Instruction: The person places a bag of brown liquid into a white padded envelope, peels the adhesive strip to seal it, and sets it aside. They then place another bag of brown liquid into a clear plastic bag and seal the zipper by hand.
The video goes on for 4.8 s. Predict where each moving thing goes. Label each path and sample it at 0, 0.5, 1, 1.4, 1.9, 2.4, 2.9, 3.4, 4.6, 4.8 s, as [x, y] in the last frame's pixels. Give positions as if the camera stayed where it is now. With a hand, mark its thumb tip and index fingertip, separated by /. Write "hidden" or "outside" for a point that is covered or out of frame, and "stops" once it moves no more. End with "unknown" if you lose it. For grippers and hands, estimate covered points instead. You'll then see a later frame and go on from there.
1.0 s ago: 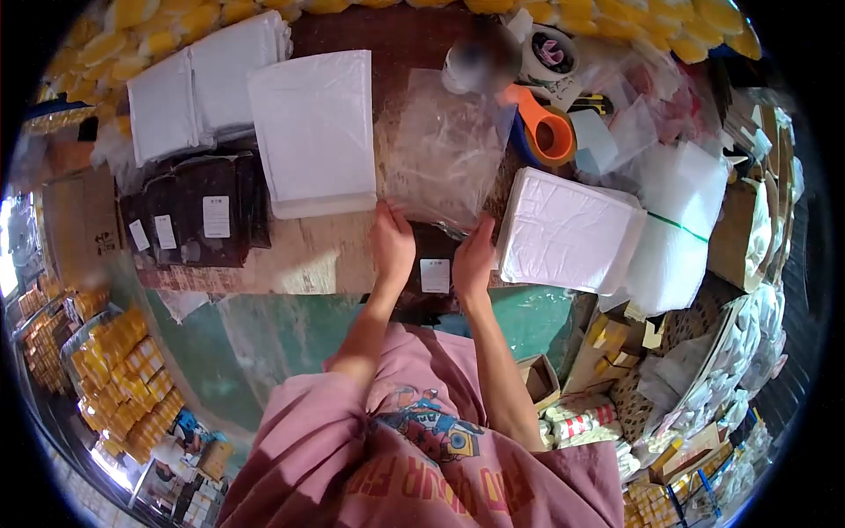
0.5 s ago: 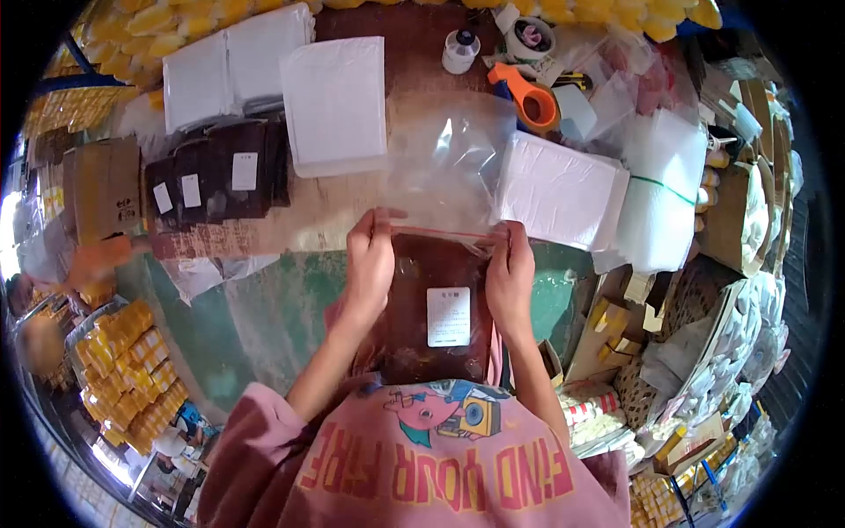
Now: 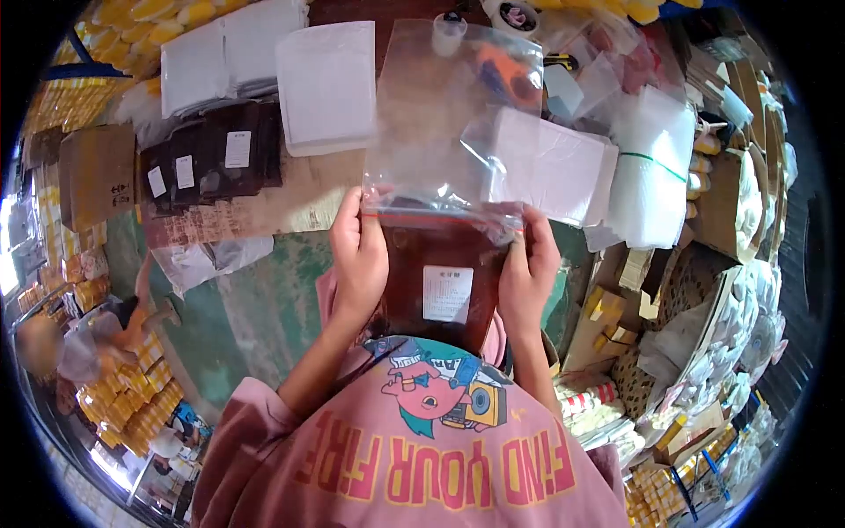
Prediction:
clear plastic zipper bag: [453, 129] [461, 131] [461, 138] [474, 136] [441, 171] [427, 241] [424, 212] [418, 203] [418, 178] [420, 183]
labeled pouch of brown liquid: [436, 281] [441, 258] [442, 251] [449, 231] [441, 220] [429, 241] [424, 214] [418, 198] [417, 180] [419, 183]
left hand: [372, 190]/[389, 190] [383, 174]/[403, 177] [385, 202]/[385, 183] [389, 195]/[389, 197] [376, 226]/[376, 227] [362, 289]/[355, 297] [362, 228]/[372, 231] [371, 248]/[380, 234] [386, 211]/[399, 201] [390, 204]/[396, 197]
right hand: [516, 225]/[509, 210] [527, 209]/[521, 191] [527, 223]/[523, 203] [517, 251]/[520, 227] [505, 245]/[501, 234] [502, 303]/[500, 299] [497, 230]/[485, 229] [485, 230]/[477, 243] [473, 217]/[462, 209] [476, 207]/[465, 209]

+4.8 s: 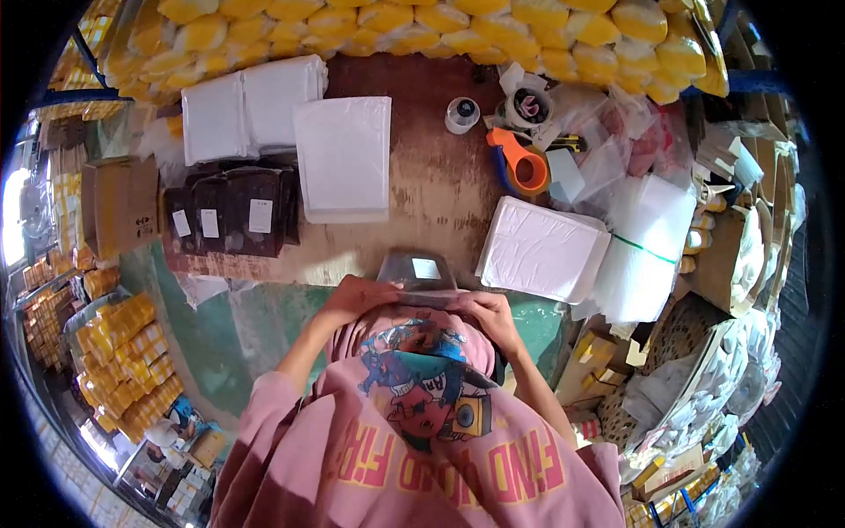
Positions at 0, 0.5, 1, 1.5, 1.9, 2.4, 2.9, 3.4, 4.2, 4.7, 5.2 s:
clear plastic zipper bag: [419, 280] [418, 281] [423, 277] [421, 275] [418, 281] [429, 281] [425, 286] [414, 273] [447, 262] [392, 255] [366, 248]
labeled pouch of brown liquid: [419, 276] [418, 277] [419, 273] [418, 271] [418, 278] [427, 278] [420, 283] [414, 271] [446, 259] [392, 258] [370, 248]
left hand: [392, 298]/[398, 290] [387, 284]/[377, 292] [378, 278]/[380, 280] [381, 272]/[383, 279] [430, 275]/[425, 269] [455, 288]/[448, 281] [439, 288]/[435, 278] [379, 275]/[365, 278] [473, 276]/[442, 238] [393, 263]/[391, 249] [360, 258]/[355, 231]
right hand: [463, 304]/[455, 303] [466, 296]/[460, 295] [470, 285]/[467, 283] [463, 282]/[457, 281] [462, 285]/[461, 288] [468, 284]/[460, 285] [464, 287]/[462, 293] [458, 290]/[452, 293] [467, 303]/[466, 309] [395, 299]/[397, 292] [410, 268]/[421, 256]

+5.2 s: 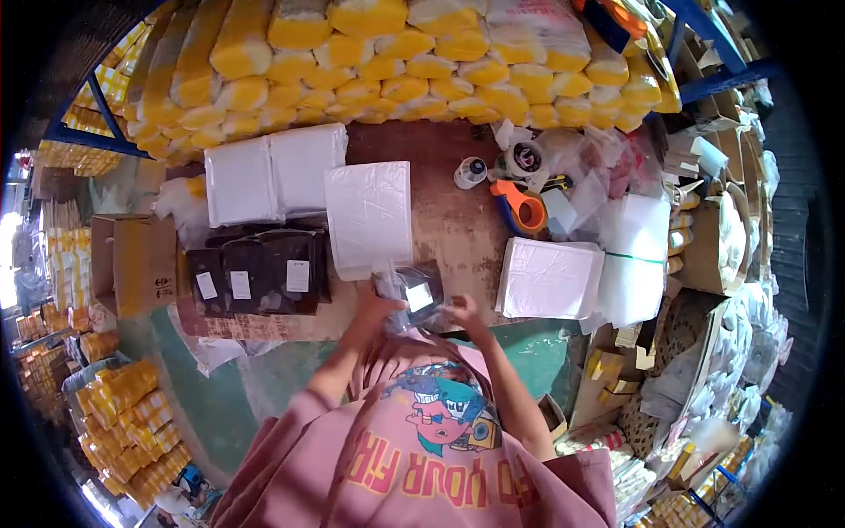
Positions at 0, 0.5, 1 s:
clear plastic zipper bag: [409, 294] [423, 311] [419, 356]
labeled pouch of brown liquid: [413, 294] [421, 314] [420, 362]
left hand: [406, 303]/[397, 282] [402, 323]/[393, 278] [395, 346]/[407, 312]
right hand: [442, 310]/[447, 300] [449, 310]/[438, 302] [509, 328]/[446, 325]

